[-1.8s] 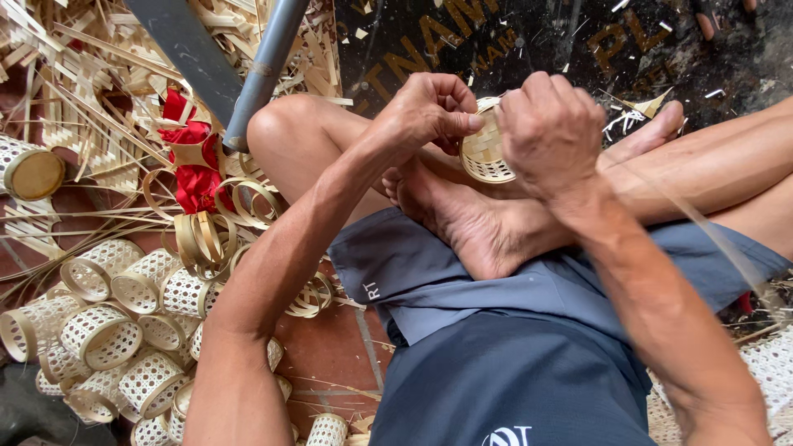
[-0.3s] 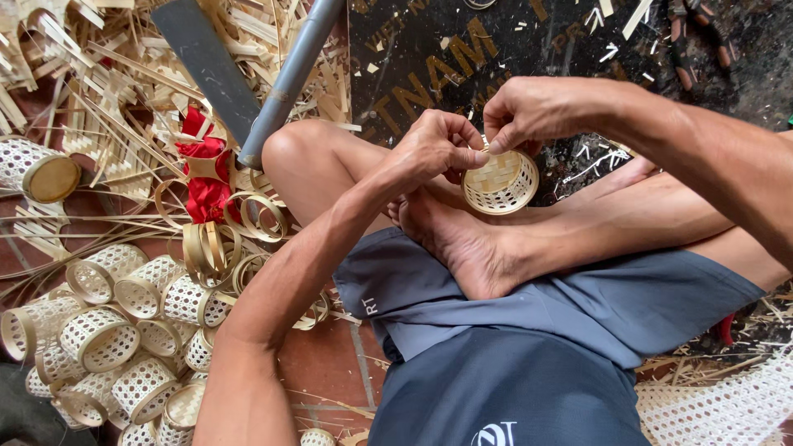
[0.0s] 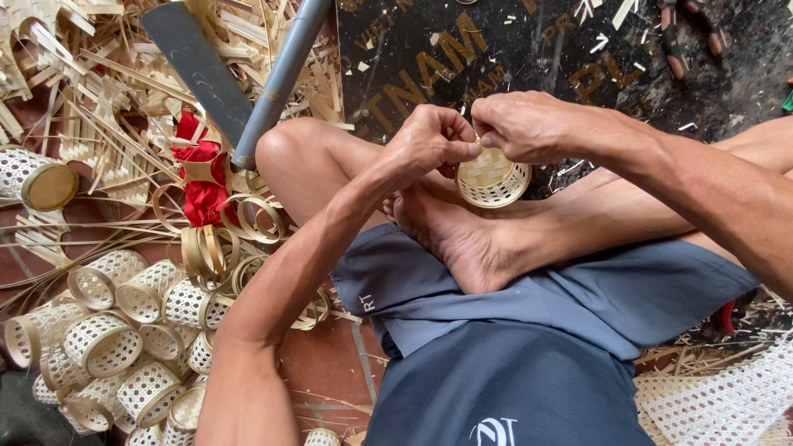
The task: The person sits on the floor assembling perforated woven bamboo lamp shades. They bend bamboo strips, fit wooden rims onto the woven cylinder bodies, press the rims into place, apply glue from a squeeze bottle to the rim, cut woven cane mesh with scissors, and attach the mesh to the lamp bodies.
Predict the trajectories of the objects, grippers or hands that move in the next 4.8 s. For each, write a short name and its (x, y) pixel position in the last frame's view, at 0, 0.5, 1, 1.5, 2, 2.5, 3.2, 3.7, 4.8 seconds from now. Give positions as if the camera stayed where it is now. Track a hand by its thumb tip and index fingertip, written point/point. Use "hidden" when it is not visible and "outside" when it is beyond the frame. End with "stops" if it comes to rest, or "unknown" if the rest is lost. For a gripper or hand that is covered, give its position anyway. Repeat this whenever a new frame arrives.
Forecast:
woven bamboo lamp shade: (493, 173) (491, 172) (499, 167) (508, 145) (513, 145) (526, 154) (514, 220) (518, 244) (507, 295)
left hand: (479, 150)/(467, 151) (471, 156)/(478, 133) (455, 145)/(460, 120) (478, 158)/(475, 123) (498, 133)/(497, 100) (502, 112)/(525, 91) (474, 180)/(514, 165) (494, 216)/(501, 190) (508, 345)/(500, 331)
right hand: (484, 144)/(489, 135) (495, 147)/(496, 135) (531, 122)/(521, 113) (559, 125)/(552, 121) (542, 136)/(552, 118) (555, 96)/(558, 112) (524, 174)/(542, 167) (536, 212)/(541, 202) (547, 330)/(552, 313)

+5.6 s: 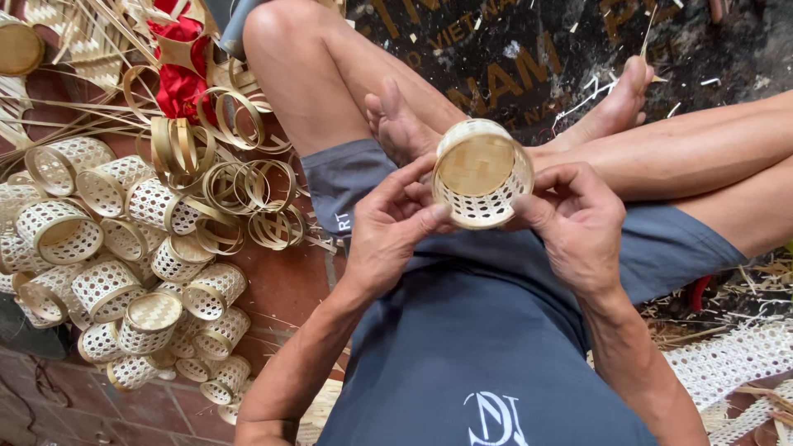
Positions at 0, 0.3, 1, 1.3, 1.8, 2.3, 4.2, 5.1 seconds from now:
woven bamboo lamp shade: (481, 173) (484, 171) (495, 175) (491, 206) (501, 235) (472, 269) (583, 119) (551, 213)
left hand: (444, 207)/(438, 161) (452, 208)/(440, 153) (469, 225)/(454, 173) (476, 256)/(456, 157) (482, 300)/(504, 179) (443, 261)/(511, 209) (528, 173)/(578, 69) (470, 271)/(568, 149)
right hand: (517, 202)/(529, 182) (516, 196)/(533, 182) (521, 211)/(547, 190) (538, 213)/(542, 191) (534, 202)/(531, 207) (562, 198)/(560, 195) unknown

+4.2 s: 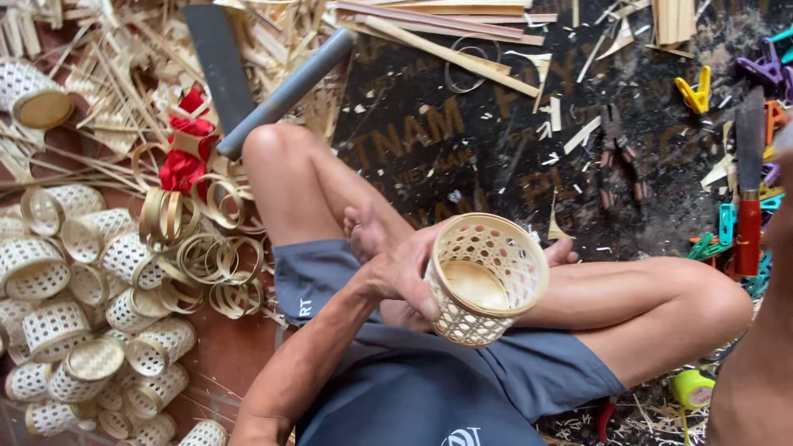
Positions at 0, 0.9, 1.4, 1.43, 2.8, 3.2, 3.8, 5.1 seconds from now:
woven bamboo lamp shade: (484, 279) (445, 355) (432, 352) (429, 352) (403, 354) (370, 334) (369, 335) (410, 356)
glue squeeze bottle with red cap: hidden (521, 331) (555, 356) (563, 356) (509, 403) outside (555, 430) (530, 426)
left hand: (433, 318)/(492, 233) (372, 395)/(471, 299) (363, 401)/(460, 303) (363, 403)/(459, 302) (365, 416)/(414, 303) (396, 341)/(303, 297) (390, 331)/(301, 312) (415, 389)/(369, 306)

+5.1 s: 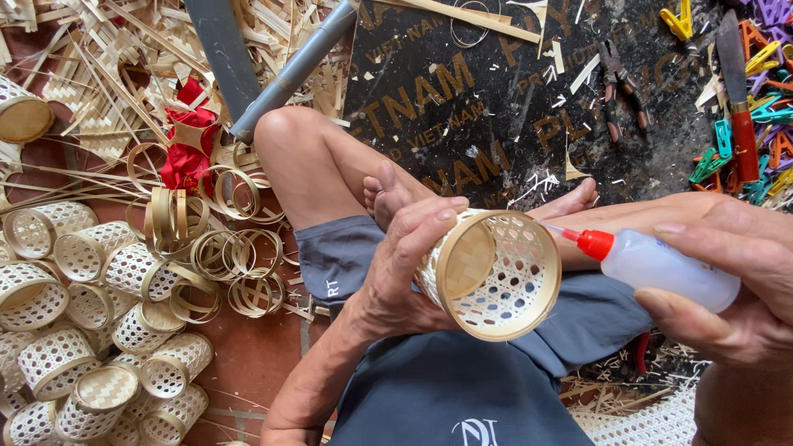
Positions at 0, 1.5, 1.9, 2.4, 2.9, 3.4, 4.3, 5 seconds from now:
woven bamboo lamp shade: (489, 273) (495, 253) (500, 257) (439, 183) (436, 148) (479, 281) (482, 335) (474, 348)
glue squeeze bottle with red cap: (659, 268) (599, 335) (599, 337) (711, 164) (615, 189) (658, 281) (497, 297) (483, 304)
left hand: (489, 316)/(451, 217) (501, 316)/(457, 199) (502, 320)/(466, 197) (400, 218)/(436, 157) (386, 186)/(447, 147) (424, 336)/(441, 215) (423, 390)/(467, 246) (398, 374)/(475, 238)
right hand: (637, 287)/(630, 212) (592, 341)/(573, 297) (575, 346)/(551, 303) (713, 210)/(687, 186) (630, 220)/(618, 184) (647, 308)/(651, 233) (518, 339)/(510, 289) (495, 337)/(510, 320)

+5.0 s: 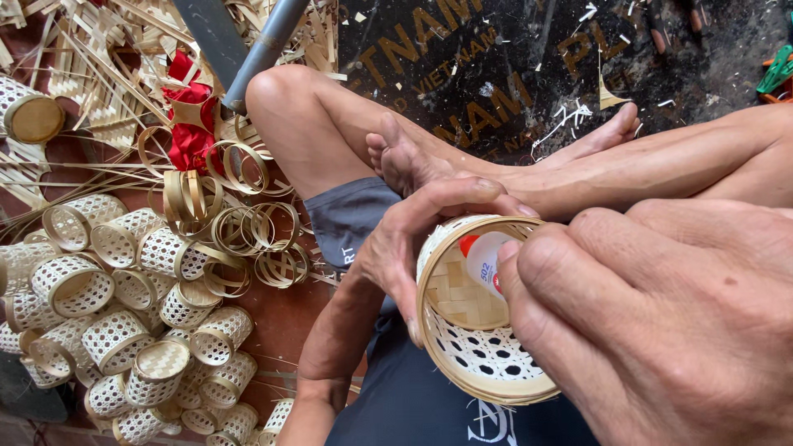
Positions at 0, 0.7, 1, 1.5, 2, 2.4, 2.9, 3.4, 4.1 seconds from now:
woven bamboo lamp shade: (493, 307) (499, 314) (500, 314) (495, 318) (504, 264) (514, 252) (527, 241) (535, 226) (501, 117)
glue squeeze bottle with red cap: (493, 261) (498, 261) (498, 264) (489, 265) (533, 299) (530, 286) (620, 267) (616, 233) (611, 196)
left hand: (414, 338)/(487, 186) (421, 352)/(502, 207) (422, 353)/(502, 209) (417, 349)/(501, 220) (492, 281)/(444, 217) (494, 257)/(448, 227) (509, 263)/(453, 205) (513, 257)/(464, 169) (426, 134)/(537, 111)
right hand: (509, 297)/(526, 276) (520, 302)/(526, 276) (524, 307)/(525, 274) (517, 309)/(502, 264) (551, 289)/(510, 236) (611, 334)/(539, 270) (594, 275)/(571, 222) (619, 275)/(589, 216) (612, 225)/(642, 157)

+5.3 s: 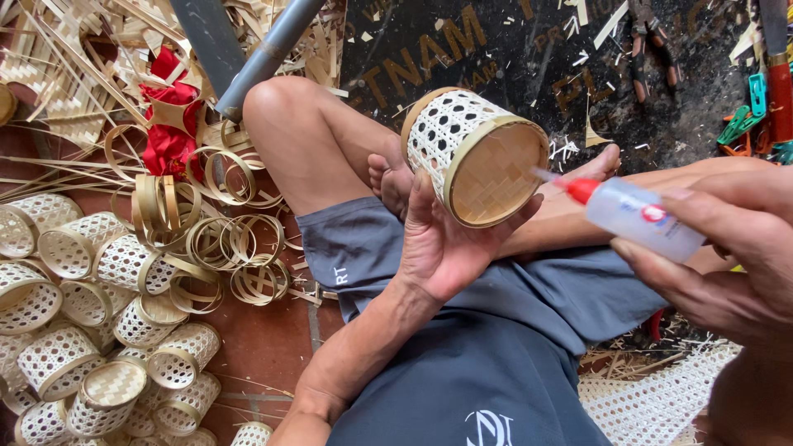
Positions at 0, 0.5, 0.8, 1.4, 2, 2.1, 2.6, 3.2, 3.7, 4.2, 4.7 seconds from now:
woven bamboo lamp shade: (473, 156) (474, 156) (491, 167) (290, 180) outside outside outside outside outside outside hidden
glue squeeze bottle with red cap: (638, 217) (591, 204) (574, 196) hidden hidden hidden (624, 80) (257, 122) (263, 170) (263, 201) (418, 96)
red cloth rag: (170, 118) (170, 118) (170, 118) (170, 118) (170, 118) (170, 118) (171, 112) (66, 174) (163, 209) (202, 224) outside
left hand: (419, 179)/(490, 143) (419, 177)/(486, 139) (424, 180)/(507, 149) (310, 223)/(304, 177) outside/(9, 441) (8, 409)/(16, 420) (159, 129)/(160, 140) (91, 174)/(109, 179) (152, 189)/(156, 165) (163, 190)/(190, 182) outside/(1, 100)
right hand: (613, 239)/(647, 186) (588, 218)/(627, 204) (571, 212)/(614, 194) (493, 127)/(474, 135) (386, 161)/(377, 158) (394, 155)/(382, 156) (464, 126)/(451, 125) (277, 145)/(259, 100) (280, 191)/(259, 157) (279, 223)/(248, 191) (426, 124)/(417, 77)

